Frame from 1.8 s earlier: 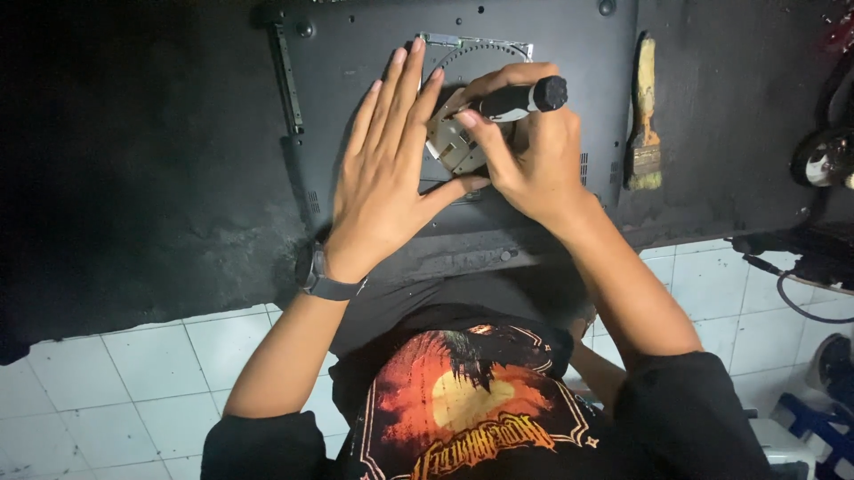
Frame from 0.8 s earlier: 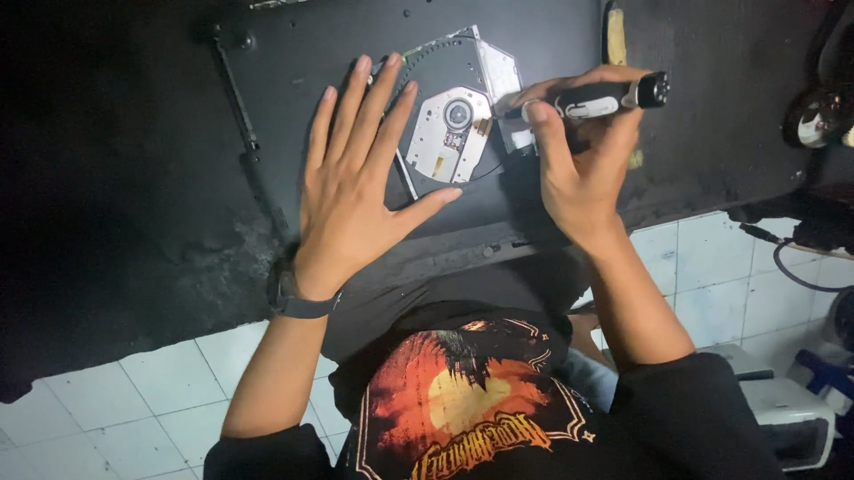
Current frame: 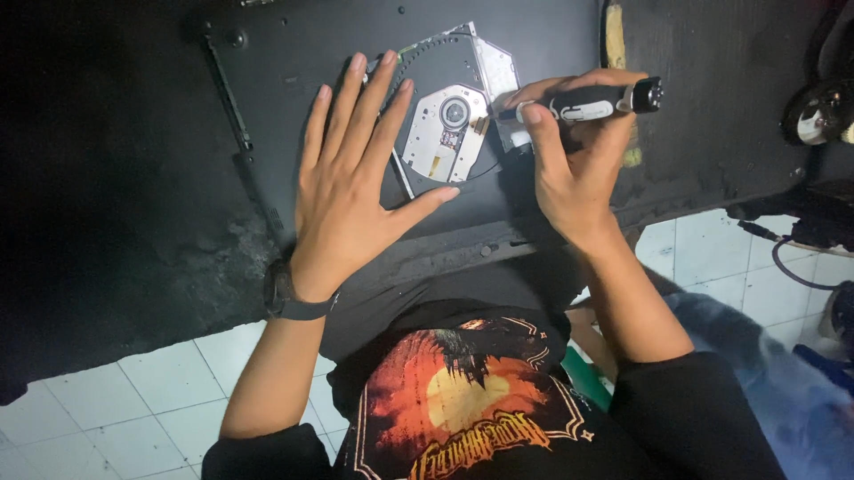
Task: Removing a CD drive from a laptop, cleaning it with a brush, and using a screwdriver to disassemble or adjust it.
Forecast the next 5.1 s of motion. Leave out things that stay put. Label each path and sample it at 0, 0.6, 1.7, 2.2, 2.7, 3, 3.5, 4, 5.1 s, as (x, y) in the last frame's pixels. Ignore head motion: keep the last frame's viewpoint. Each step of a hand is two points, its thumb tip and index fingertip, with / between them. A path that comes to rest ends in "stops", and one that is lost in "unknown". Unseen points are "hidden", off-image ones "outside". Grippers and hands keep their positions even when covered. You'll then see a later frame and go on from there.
black and white electric screwdriver: (584, 104) (592, 89) (589, 94) (589, 93) (595, 93) (616, 96) (571, 47) (571, 49) (561, 52)
right hand: (533, 102)/(567, 96) (543, 89)/(570, 82) (539, 98)/(573, 84) (539, 97)/(569, 83) (553, 88)/(576, 84) (577, 91)/(601, 83) (527, 52)/(554, 49) (527, 53)/(556, 47) (511, 59)/(547, 30)

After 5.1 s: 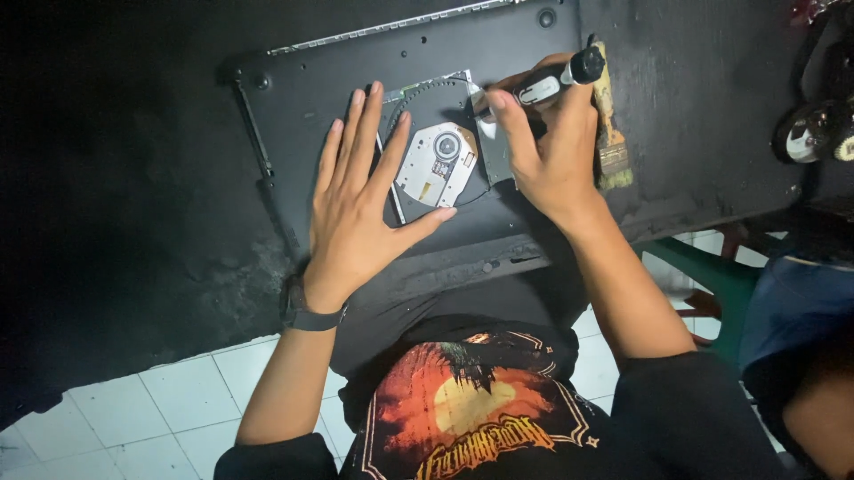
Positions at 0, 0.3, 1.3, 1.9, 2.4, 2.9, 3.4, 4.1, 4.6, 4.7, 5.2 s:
right hand: (497, 93)/(528, 68) (505, 89)/(531, 82) (500, 95)/(526, 82) (492, 99)/(522, 83) (498, 98)/(527, 86) (509, 97)/(538, 85) (493, 102)/(531, 91) (491, 105)/(525, 91) (493, 100)/(518, 87) (493, 101)/(520, 92) (495, 94)/(484, 103)

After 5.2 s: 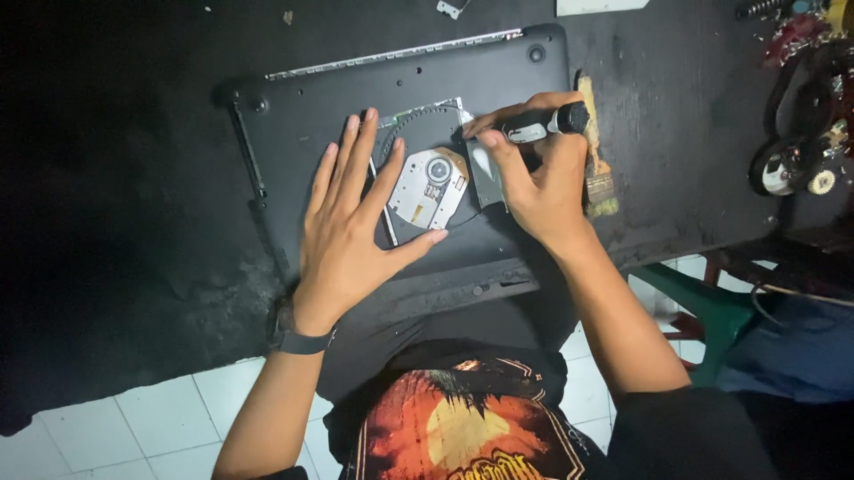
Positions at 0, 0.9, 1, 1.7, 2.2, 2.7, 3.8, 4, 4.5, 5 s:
black and white electric screwdriver: (531, 125) (541, 118) (540, 119) (545, 116) (549, 106) (542, 84) (528, 103) (524, 104) (533, 101) (533, 92)
left hand: (443, 229)/(406, 139) (443, 233)/(403, 147) (442, 234)/(405, 144) (448, 239)/(382, 134) (444, 233)/(399, 140) stops
right hand: (486, 127)/(475, 134) (502, 123)/(525, 119) (504, 123)/(526, 121) (508, 122)/(529, 117) (515, 113)/(533, 101) (502, 94)/(536, 102) (483, 110)/(512, 95) (479, 111)/(511, 98) (493, 112)/(515, 98) (490, 108)/(518, 87)

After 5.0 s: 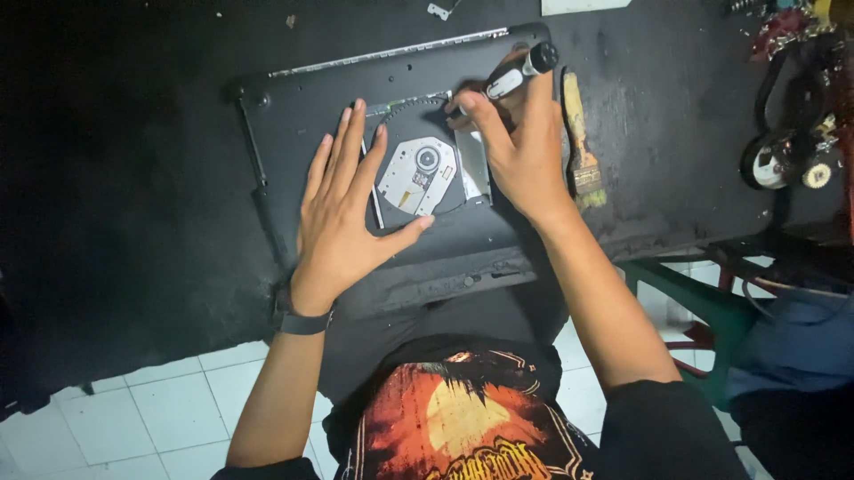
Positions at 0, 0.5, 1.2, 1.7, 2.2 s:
black and white electric screwdriver: (506, 80) (505, 79) (512, 75) (513, 71) (575, 122)
right hand: (466, 95)/(492, 76) (465, 89)/(494, 88) (473, 87)/(502, 87) (475, 82)/(499, 70) (539, 117)/(577, 97)

